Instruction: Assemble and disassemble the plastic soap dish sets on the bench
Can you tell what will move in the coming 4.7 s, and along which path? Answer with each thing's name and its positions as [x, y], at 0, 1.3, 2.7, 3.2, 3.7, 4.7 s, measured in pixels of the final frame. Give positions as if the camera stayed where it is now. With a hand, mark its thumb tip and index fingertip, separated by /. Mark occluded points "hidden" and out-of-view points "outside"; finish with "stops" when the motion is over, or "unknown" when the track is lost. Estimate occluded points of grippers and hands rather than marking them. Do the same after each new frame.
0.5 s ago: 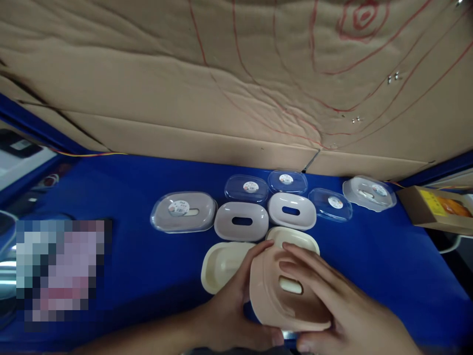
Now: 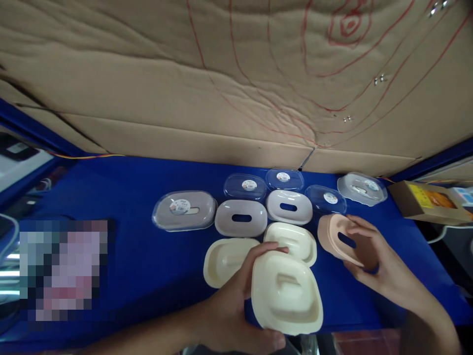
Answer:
peach slotted soap tray: [344, 240] [334, 218] stops
cream soap dish base: [287, 291] [330, 270] [344, 258] stops
clear plastic lid with sticker: [362, 187] [362, 187] [367, 197] [337, 204] [361, 199] [362, 200]
gray slotted soap tray: [361, 191] [361, 191] [362, 203] [275, 254] [283, 278] [388, 241]
cream soap dish base: hidden hidden hidden [276, 254] [285, 275] [286, 292]
left hand: outside/[277, 247] [289, 347]/[294, 275] [279, 304]/[282, 256] [272, 295]/[256, 228] [281, 337]/[266, 242] outside/[280, 250]
right hand: [346, 260]/[347, 233] [325, 295]/[333, 247] [362, 216]/[376, 185] [327, 229]/[340, 184] [355, 206]/[360, 187] [381, 250]/[390, 227]

